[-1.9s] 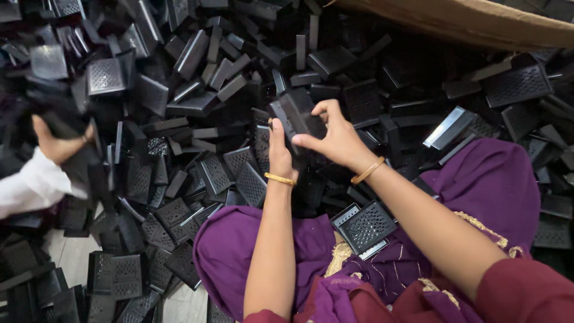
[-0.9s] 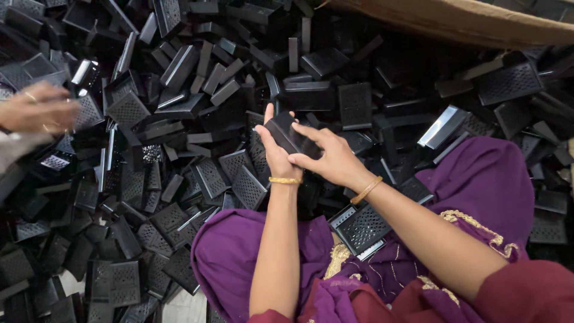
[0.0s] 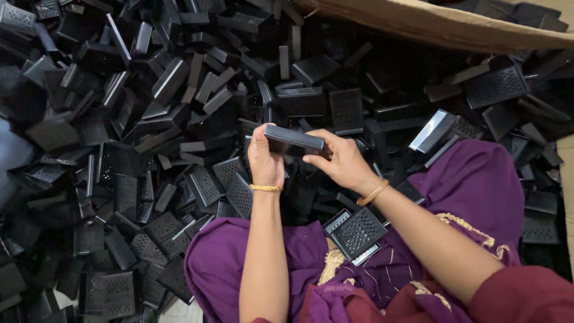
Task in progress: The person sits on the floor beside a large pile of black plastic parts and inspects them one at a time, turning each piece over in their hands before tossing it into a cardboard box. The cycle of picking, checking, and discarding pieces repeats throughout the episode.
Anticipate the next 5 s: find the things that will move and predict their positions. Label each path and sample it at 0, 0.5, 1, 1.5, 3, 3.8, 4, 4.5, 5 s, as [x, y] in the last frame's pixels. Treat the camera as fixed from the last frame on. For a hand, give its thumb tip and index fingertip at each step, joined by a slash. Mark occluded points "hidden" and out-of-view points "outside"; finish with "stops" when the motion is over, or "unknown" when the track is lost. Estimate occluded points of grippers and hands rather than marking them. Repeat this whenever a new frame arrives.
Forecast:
black plastic case half: hidden [259, 136] [263, 124] [277, 136] hidden hidden hidden hidden hidden
black plastic case half: [346, 111] [346, 111] [322, 101] [305, 83] hidden hidden hidden hidden hidden
black plastic case half: hidden hidden hidden hidden [260, 139] [244, 131] [272, 131] [288, 130] [291, 133]
black plastic case half: hidden hidden hidden hidden [345, 118] [324, 102] [297, 105] [293, 120] [296, 125]
left hand: [254, 132]/[269, 122] [260, 135]/[232, 121] [272, 132]/[238, 109] [271, 135]/[262, 114] [265, 144]/[241, 120] [214, 141]/[210, 115] [238, 136]/[238, 108] [280, 133]/[273, 112] [281, 134]/[275, 113]
right hand: [307, 159]/[307, 135] [405, 35]/[401, 26] [335, 106]/[330, 85] [296, 108]/[305, 66] [434, 15]/[433, 5] [328, 107]/[320, 94] [314, 116]/[310, 90] [299, 140]/[297, 106] [306, 149]/[296, 117]

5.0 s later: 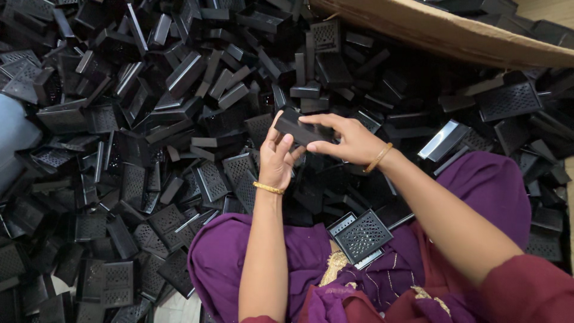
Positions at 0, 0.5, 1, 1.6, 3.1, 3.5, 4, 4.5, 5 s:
black plastic case half: hidden hidden [255, 149] [289, 134] [302, 139] [302, 136] [302, 143] hidden hidden
black plastic case half: hidden hidden [353, 131] [329, 141] [307, 123] [306, 132] [305, 138] hidden hidden
black plastic case half: hidden hidden hidden hidden hidden hidden hidden [269, 135] [249, 133]
left hand: [287, 135]/[283, 114] [278, 130]/[277, 112] [271, 153]/[246, 133] [289, 139]/[275, 111] [297, 134]/[302, 125] [288, 129]/[292, 113] [268, 125]/[287, 121] [273, 132]/[251, 115] [231, 129]/[230, 108]
right hand: [312, 152]/[304, 119] [331, 138]/[323, 114] [433, 13]/[435, 9] [368, 148]/[328, 134] [314, 144]/[310, 117] [318, 159]/[318, 127] [320, 155]/[317, 130] [449, 33]/[439, 30] [333, 136]/[314, 119]

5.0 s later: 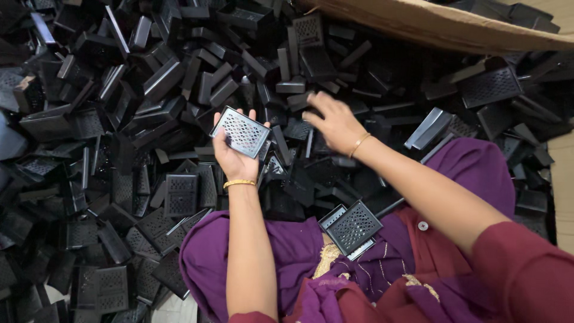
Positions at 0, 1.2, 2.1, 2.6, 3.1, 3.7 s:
black plastic case half: [240, 132] [279, 131] [282, 133] [295, 110] hidden hidden
black plastic case half: hidden [282, 106] [287, 129] [297, 105] hidden hidden
black plastic case half: hidden hidden hidden hidden [264, 137] [276, 137]
left hand: [221, 129]/[219, 108] [269, 125]/[270, 110] [264, 125]/[271, 109] [256, 125]/[267, 115] [272, 134]/[255, 121] [267, 125]/[264, 106]
right hand: [324, 131]/[304, 115] [300, 120]/[292, 99] [302, 149]/[298, 124] [322, 124]/[324, 98] [372, 57]/[372, 47] [301, 131]/[297, 110]

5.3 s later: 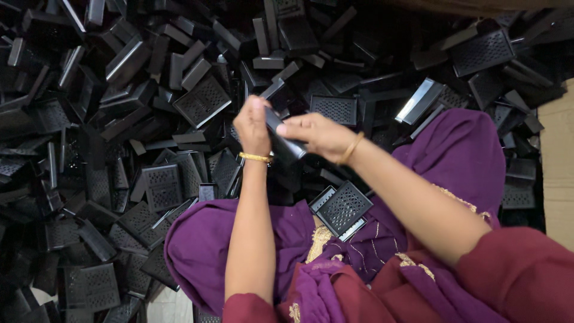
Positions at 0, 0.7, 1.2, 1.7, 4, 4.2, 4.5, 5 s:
black plastic case half: hidden [260, 91] [251, 91] [281, 122] hidden hidden hidden hidden
black plastic case half: [334, 110] [334, 110] [323, 110] [299, 104] hidden hidden hidden hidden
black plastic case half: hidden hidden hidden hidden [274, 128] [261, 103] [242, 118] [268, 113]
black plastic case half: hidden hidden hidden hidden [327, 119] [327, 119] [313, 120] [278, 114]
left hand: [254, 101]/[267, 107] [275, 113]/[270, 84] [247, 109]/[211, 80] [250, 99]/[271, 91] [271, 122]/[268, 113] [248, 104]/[243, 90] [223, 114]/[214, 85] [230, 97]/[255, 82]

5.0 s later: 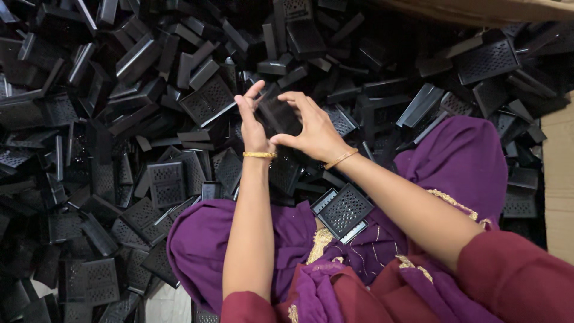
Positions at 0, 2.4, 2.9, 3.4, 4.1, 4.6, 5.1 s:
black plastic case half: hidden [256, 113] [272, 126] [279, 123] [286, 135] [282, 109] hidden
black plastic case half: hidden [335, 121] [300, 100] [297, 123] [290, 134] [286, 106] hidden
left hand: [235, 97]/[260, 83] [248, 108]/[247, 85] [244, 97]/[268, 94] [255, 100]/[283, 91] [262, 101]/[288, 110] [239, 96]/[262, 99] [266, 137]/[273, 122]

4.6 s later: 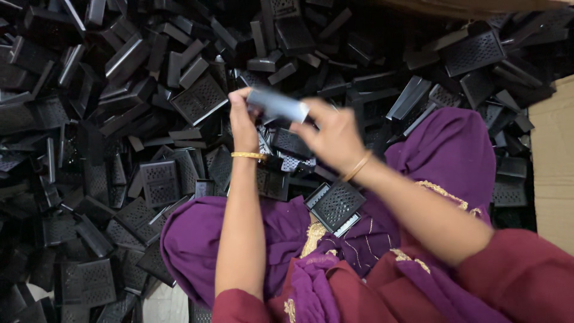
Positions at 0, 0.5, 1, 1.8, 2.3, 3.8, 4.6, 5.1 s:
black plastic case half: hidden [287, 136] [237, 111] [251, 116] [286, 123] [292, 121] [287, 146] [290, 100]
black plastic case half: hidden hidden hidden hidden [308, 110] [299, 119] [292, 144] [294, 97]
black perforated plastic case half: [336, 205] [336, 205] [324, 170] hidden hidden hidden hidden hidden
black perforated plastic case half: [332, 211] [332, 211] [315, 184] hidden hidden hidden hidden hidden
left hand: [233, 96]/[256, 99] [262, 137]/[268, 121] [232, 110]/[221, 80] [208, 101]/[236, 85] [260, 96]/[283, 93] [269, 97]/[293, 84] [262, 97]/[284, 116] [240, 99]/[251, 105]
right hand: [293, 122]/[298, 99] [364, 0]/outside [316, 154]/[312, 144] [306, 172]/[313, 165] [303, 126]/[311, 106] [297, 129]/[307, 101] [295, 143]/[286, 136] [307, 111]/[320, 99]

